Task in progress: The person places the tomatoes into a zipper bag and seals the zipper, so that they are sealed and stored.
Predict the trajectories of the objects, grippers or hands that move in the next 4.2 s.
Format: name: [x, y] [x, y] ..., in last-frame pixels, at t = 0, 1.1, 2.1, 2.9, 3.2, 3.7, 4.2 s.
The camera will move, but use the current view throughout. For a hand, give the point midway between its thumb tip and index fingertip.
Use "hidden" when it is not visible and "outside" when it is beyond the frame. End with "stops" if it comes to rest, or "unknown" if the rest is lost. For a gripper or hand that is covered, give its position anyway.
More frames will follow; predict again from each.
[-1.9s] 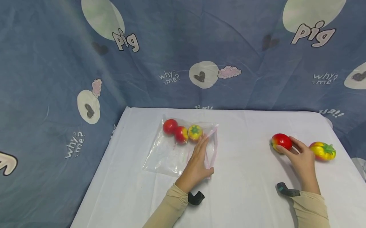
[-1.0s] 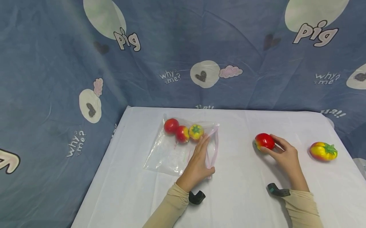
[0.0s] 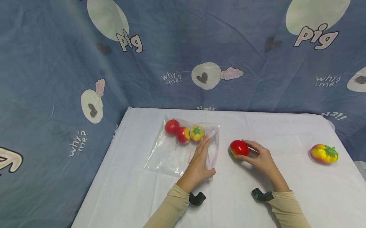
large red tomato: [238, 149] [214, 151] [210, 153] [205, 151] [204, 151] [200, 149] [195, 148]
right hand: [234, 148] [208, 150] [208, 152] [202, 150] [203, 150] [201, 149] [198, 148]

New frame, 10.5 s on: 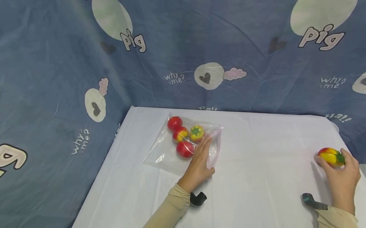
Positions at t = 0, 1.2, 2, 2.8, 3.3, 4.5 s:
yellow-red tomato with green stem: [331, 158] [324, 155] [293, 148] [259, 147] [242, 150] [211, 148]
right hand: [326, 153] [320, 152] [287, 145] [253, 147] [236, 149] [205, 148]

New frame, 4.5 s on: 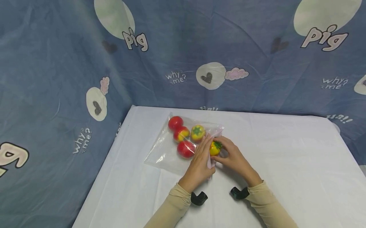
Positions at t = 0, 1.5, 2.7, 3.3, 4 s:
yellow-red tomato with green stem: [213, 148] [209, 149] [197, 148] [195, 148] [192, 147]
right hand: [207, 148] [204, 149] [201, 146] [200, 145] [196, 143]

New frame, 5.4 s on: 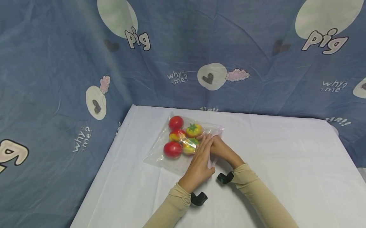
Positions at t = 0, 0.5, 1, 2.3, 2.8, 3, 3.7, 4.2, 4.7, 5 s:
large red tomato: [173, 150] [173, 150] [173, 150] [173, 150] [173, 150] [173, 150] [173, 150] [173, 150] [173, 150] [183, 152]
left hand: [207, 153] [207, 152] [210, 152] [212, 144] [211, 131] [213, 127] [215, 124] [218, 127] [220, 129] [218, 124]

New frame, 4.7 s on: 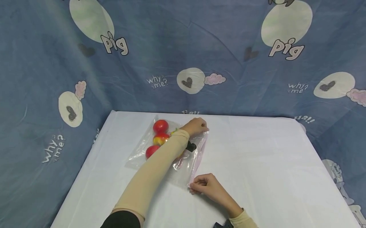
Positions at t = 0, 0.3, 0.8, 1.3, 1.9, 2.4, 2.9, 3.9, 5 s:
clear zipper bag: [170, 151] [170, 151] [176, 150] [186, 153] [194, 158] [195, 156] [192, 154] stops
large red tomato: [153, 152] [152, 152] [163, 163] [182, 171] [207, 175] [210, 171] [209, 168] [207, 171] [206, 174]
yellow-red tomato with green stem: [176, 152] [177, 153] [178, 152] [189, 152] [200, 156] [200, 154] [197, 153] [196, 154] [196, 157]
red tomato: [161, 127] [159, 128] [151, 134] [157, 153] [171, 172] [174, 174] [173, 174] [171, 172] [169, 174]
red tomato with yellow patch: [161, 139] [158, 140] [164, 150] [170, 160] [189, 175] [193, 173] [191, 171] [190, 171] [188, 174]
yellow-red tomato with green stem: hidden hidden [177, 134] [174, 140] [180, 156] [180, 157] [177, 157] stops
left hand: [201, 130] [199, 126] [189, 116] [175, 111] [164, 121] [159, 125] [156, 123] stops
right hand: [184, 186] [188, 185] [204, 173] [219, 152] [227, 131] [222, 123] [217, 120] [216, 123] [216, 124]

